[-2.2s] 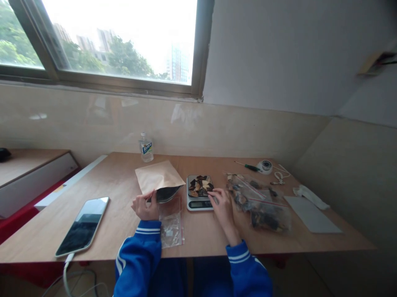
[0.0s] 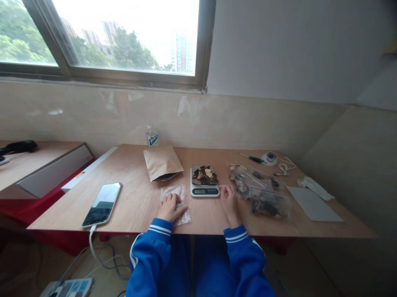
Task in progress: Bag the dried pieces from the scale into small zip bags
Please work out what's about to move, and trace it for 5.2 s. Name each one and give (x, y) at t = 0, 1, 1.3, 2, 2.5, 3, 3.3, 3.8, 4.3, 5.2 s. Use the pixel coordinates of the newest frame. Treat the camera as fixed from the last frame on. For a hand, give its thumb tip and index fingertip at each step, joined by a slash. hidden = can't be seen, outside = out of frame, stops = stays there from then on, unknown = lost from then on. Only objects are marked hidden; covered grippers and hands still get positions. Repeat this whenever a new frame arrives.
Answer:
small clear zip bag: (177, 204) (193, 204) (187, 194) (183, 193) (191, 202) (195, 195) (192, 195) (179, 198) (183, 196) (184, 200)
bunch of dried brown pieces: (204, 175) (204, 175) (204, 175) (204, 175) (204, 175) (198, 184) (200, 185) (199, 176) (201, 175) (188, 201)
left hand: (185, 206)/(178, 204) (187, 198)/(188, 203) (177, 196)/(179, 202) (178, 192)/(178, 200) (184, 198)/(184, 206) (190, 198)/(191, 204) (191, 199)/(193, 205) (174, 195)/(176, 203) (177, 194)/(180, 202) (181, 194)/(182, 202)
right hand: (223, 187)/(219, 190) (192, 201)/(193, 204) (196, 197)/(196, 202) (206, 177)/(210, 171) (213, 177)/(212, 173) (198, 185)/(194, 179) (200, 189)/(197, 180) (203, 171)/(206, 163) (208, 172)/(206, 170) (184, 183)/(181, 180)

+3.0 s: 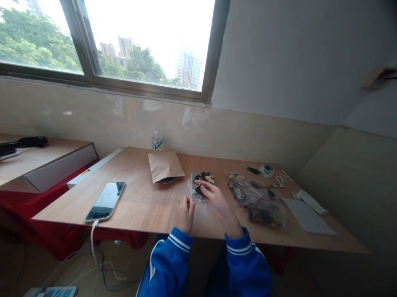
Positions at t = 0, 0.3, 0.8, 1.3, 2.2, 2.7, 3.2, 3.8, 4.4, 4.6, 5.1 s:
small clear zip bag: (196, 196) (194, 196) (182, 199) (185, 197) (186, 200) (182, 201) (181, 200) (185, 198) (182, 201) stops
bunch of dried brown pieces: (201, 185) (202, 187) (201, 181) (202, 181) (190, 200) (183, 206) stops
left hand: (191, 199)/(191, 206) (193, 200)/(194, 207) (177, 196)/(178, 204) (179, 195)/(181, 203) (183, 195)/(184, 203) (176, 195)/(177, 203) (176, 195)/(177, 204) (180, 193)/(181, 201) (176, 194)/(177, 202) stops
right hand: (200, 187)/(196, 182) (201, 192)/(199, 183) (204, 176)/(207, 169) (208, 178)/(207, 176) (187, 185)/(184, 182) (199, 172)/(194, 170) (198, 181)/(196, 179) (188, 176)/(186, 176) (199, 179)/(197, 178) (201, 179)/(200, 179) (191, 182)/(190, 179)

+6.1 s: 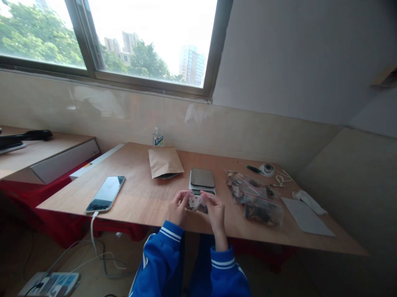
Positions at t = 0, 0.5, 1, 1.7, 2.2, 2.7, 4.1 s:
left hand: (188, 193)/(189, 192) (185, 191)/(188, 191) (185, 190)/(186, 189) (182, 193)/(181, 195) (182, 192)/(182, 194) (183, 193)/(182, 194) (193, 198)/(193, 197)
right hand: (206, 193)/(204, 191) (214, 194)/(213, 196) (220, 196)/(218, 195) (218, 197)/(218, 195) (219, 196)/(217, 195) (219, 195)/(218, 194) (199, 197)/(193, 199)

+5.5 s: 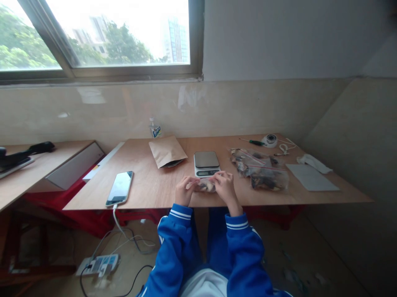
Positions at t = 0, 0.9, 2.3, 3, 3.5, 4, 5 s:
small clear zip bag: (205, 185) (202, 187) (200, 188) (194, 189) (226, 176) (265, 166) (258, 167)
bunch of dried brown pieces: (205, 186) (202, 190) (200, 191) (192, 193) (225, 181) (262, 176) (255, 172)
left hand: (197, 181)/(199, 182) (198, 182)/(198, 181) (188, 179)/(188, 180) (174, 176)/(175, 184) (177, 176)/(186, 179) (178, 179)/(183, 182) (158, 188)/(155, 183)
right hand: (213, 177)/(210, 181) (204, 181)/(204, 185) (213, 182)/(210, 183) (219, 177)/(211, 180) (242, 171)/(237, 171) (269, 175)/(278, 178) (259, 180)/(258, 179)

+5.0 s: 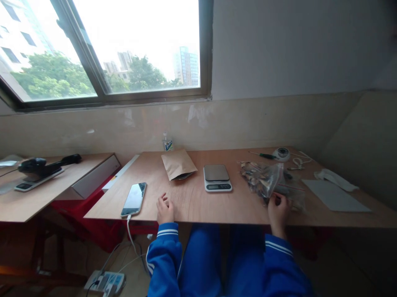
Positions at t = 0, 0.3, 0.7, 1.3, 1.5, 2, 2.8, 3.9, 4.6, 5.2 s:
brown kraft paper pouch: (179, 164) (179, 162) (182, 158) (190, 168) (185, 171) stops
small clear zip bag: (272, 181) (271, 181) (270, 182) (272, 183) (271, 184) (239, 183) (205, 193) (207, 192) (192, 194) (194, 196)
bunch of dried brown pieces: (269, 187) (267, 187) (267, 187) (270, 191) (268, 191) (238, 194) (209, 204) (212, 197) (197, 197) (196, 200)
left hand: (169, 200)/(166, 194) (179, 183)/(176, 170) (178, 168)/(181, 167) (173, 146)/(171, 144) (162, 163)/(154, 159) (208, 188)/(210, 188) (210, 194)/(213, 201) (199, 192)/(207, 186) (190, 196)/(193, 188) (189, 197)/(194, 189)
right hand: (273, 196)/(272, 195) (274, 194)/(272, 195) (274, 194)/(272, 196) (280, 196)/(273, 193) (272, 194)/(270, 192) (238, 189)/(233, 185) (211, 199)/(211, 203) (226, 189)/(219, 184) (192, 205)/(188, 183) (192, 198)/(187, 191)

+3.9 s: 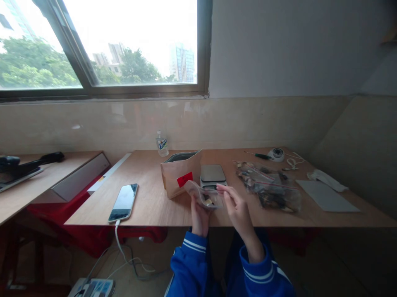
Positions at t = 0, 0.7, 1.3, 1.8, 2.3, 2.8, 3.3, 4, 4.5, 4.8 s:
small clear zip bag: (203, 196) (187, 197) (189, 199) (190, 201) (191, 201) (188, 193) (189, 192) (190, 191) (189, 190) (188, 194)
bunch of dried brown pieces: (208, 200) (192, 200) (191, 202) (190, 201) (191, 200) (188, 192) (191, 191) (191, 193) stops
left hand: (194, 195)/(203, 188) (184, 199)/(188, 190) (184, 199)/(189, 191) (185, 199)/(190, 191) (186, 198)/(188, 192) (184, 192)/(188, 185) (182, 193)/(185, 186) stops
right hand: (224, 193)/(216, 187) (187, 209)/(182, 185) (187, 201)/(181, 194) (186, 206)/(184, 204) (188, 206)/(186, 202) (185, 192)/(180, 192) (189, 187)/(182, 188) (181, 152)/(174, 157) (183, 153)/(174, 146) (193, 189)/(186, 195)

